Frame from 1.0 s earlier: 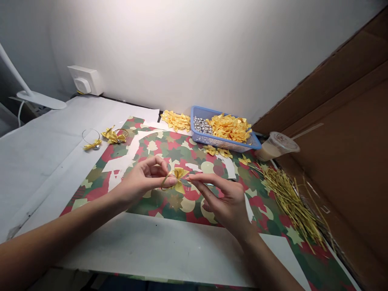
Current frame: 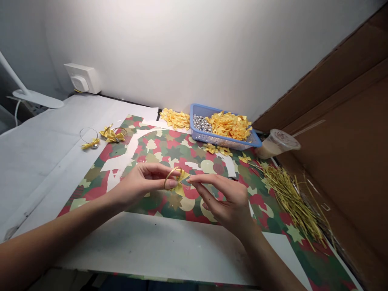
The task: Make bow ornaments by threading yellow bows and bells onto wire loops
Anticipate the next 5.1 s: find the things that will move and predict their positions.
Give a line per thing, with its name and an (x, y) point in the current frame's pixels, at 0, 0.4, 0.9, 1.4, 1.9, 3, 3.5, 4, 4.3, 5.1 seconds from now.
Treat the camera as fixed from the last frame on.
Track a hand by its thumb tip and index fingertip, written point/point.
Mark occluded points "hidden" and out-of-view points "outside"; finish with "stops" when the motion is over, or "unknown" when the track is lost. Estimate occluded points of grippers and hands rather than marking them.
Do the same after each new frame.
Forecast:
left hand: (179, 183)/(179, 175) (180, 183)/(180, 177) (179, 183)/(180, 175) (178, 184)/(180, 174) (178, 184)/(175, 177) (179, 186)/(183, 177) (178, 186)/(182, 177) (179, 187)/(182, 178) (179, 189)/(181, 181) (180, 188)/(181, 183)
right hand: (196, 182)/(187, 184) (196, 183)/(189, 185) (190, 183)/(187, 186) (188, 185)/(184, 188) stops

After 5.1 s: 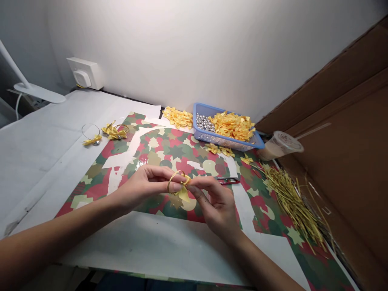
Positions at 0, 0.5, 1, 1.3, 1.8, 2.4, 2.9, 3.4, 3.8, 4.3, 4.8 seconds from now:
yellow bow on gold wire loop: (182, 185) (182, 185) (182, 185) (181, 182) (180, 180) (181, 182) (181, 183) (180, 183) (180, 183) (179, 189) (179, 192)
left hand: (183, 187)/(184, 182) (182, 188)/(184, 183) (183, 187)/(183, 184) (181, 182)/(182, 179) (180, 182)/(173, 177) (182, 183)/(183, 179) (181, 182)/(183, 180) (181, 184)/(175, 176) (182, 184)/(173, 177) (182, 188)/(173, 180) (179, 196)/(172, 186)
right hand: (191, 186)/(187, 189) (190, 186)/(186, 189) (189, 187)/(186, 190) (187, 185)/(184, 185) (189, 182)/(187, 188) (191, 181)/(188, 187) (189, 182)/(187, 187) (188, 183)/(185, 188) (189, 182)/(187, 185) (201, 180)/(192, 168) (183, 189)/(177, 192)

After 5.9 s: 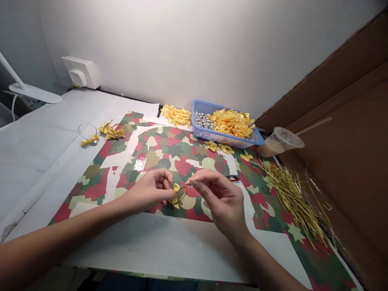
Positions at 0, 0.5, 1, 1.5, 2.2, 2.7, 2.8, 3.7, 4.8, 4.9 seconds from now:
yellow bow on gold wire loop: (177, 194) (178, 193) (175, 187) (175, 187) (176, 189) (176, 189) (176, 189) (175, 185) stops
left hand: (175, 196)/(170, 185) (179, 194)/(169, 185) (168, 187)/(167, 189) (166, 186)/(167, 190) (166, 187)/(169, 192) (166, 187)/(169, 192) (168, 186)/(169, 192) (167, 184)/(167, 189) stops
right hand: (192, 182)/(191, 184) (192, 180)/(191, 181) (191, 185)/(188, 187) (179, 188)/(175, 188) (182, 188)/(174, 193) (181, 188)/(173, 191) (180, 188)/(174, 191) (178, 190)/(172, 189) (177, 185)/(178, 187) (178, 184)/(179, 186)

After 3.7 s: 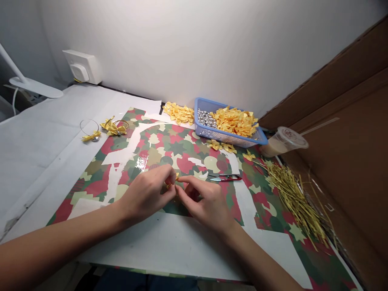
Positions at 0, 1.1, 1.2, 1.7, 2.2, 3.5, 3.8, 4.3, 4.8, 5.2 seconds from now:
left hand: (169, 181)/(170, 186) (169, 179)/(172, 188) (169, 180)/(172, 188) (169, 180)/(172, 189) (170, 180)/(172, 188) (169, 180)/(171, 187) (167, 178)/(168, 182) (169, 179)/(167, 181) (179, 182)/(170, 181) (183, 184)/(169, 177)
right hand: (180, 188)/(175, 187) (179, 182)/(180, 185) (180, 181)/(181, 184) (180, 181)/(180, 184) (180, 181)/(180, 183) (181, 181)/(180, 182) (183, 184)/(184, 185) (191, 182)/(191, 175) (188, 179)/(195, 173) (191, 179)/(195, 176)

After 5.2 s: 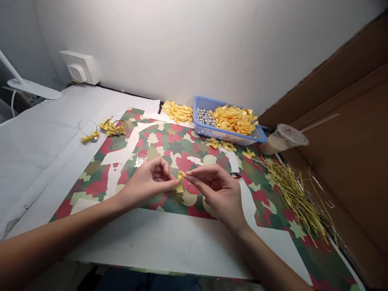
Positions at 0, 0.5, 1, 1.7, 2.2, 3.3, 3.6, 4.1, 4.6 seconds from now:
yellow bow on gold wire loop: (180, 182) (181, 181) (180, 181) (180, 179) (181, 177) (180, 173) stops
left hand: (181, 183)/(167, 176) (181, 185)/(167, 175) (181, 183)/(166, 175) (178, 178)/(163, 173) (179, 181)/(162, 173) (179, 170)/(160, 169) (179, 171)/(160, 170) (180, 171)/(160, 171) (178, 173)/(166, 175)
right hand: (189, 178)/(193, 175) (188, 178)/(190, 176) (189, 179)/(192, 177) (189, 177)/(193, 175) (189, 176)/(196, 173) (190, 177)/(185, 181) stops

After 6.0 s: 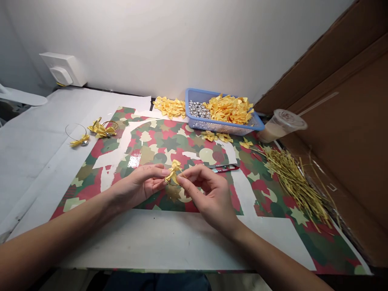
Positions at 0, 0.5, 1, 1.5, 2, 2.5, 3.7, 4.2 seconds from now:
yellow bow on gold wire loop: (173, 173) (173, 171) (173, 172) (174, 170) (172, 177) (174, 184) (175, 187) (176, 179)
left hand: (172, 171)/(166, 172) (173, 171)/(155, 171) (170, 170)/(167, 170) (174, 170)/(155, 169) (172, 178)/(160, 174) (173, 187)/(167, 184) (172, 188)/(173, 186) (171, 180)/(164, 177)
right hand: (180, 178)/(180, 182) (180, 178)/(181, 182) (180, 177)/(181, 181) (183, 175)/(186, 180) (191, 182)/(181, 184) (179, 185)/(175, 182) (181, 185)/(179, 188) (187, 171)/(182, 162)

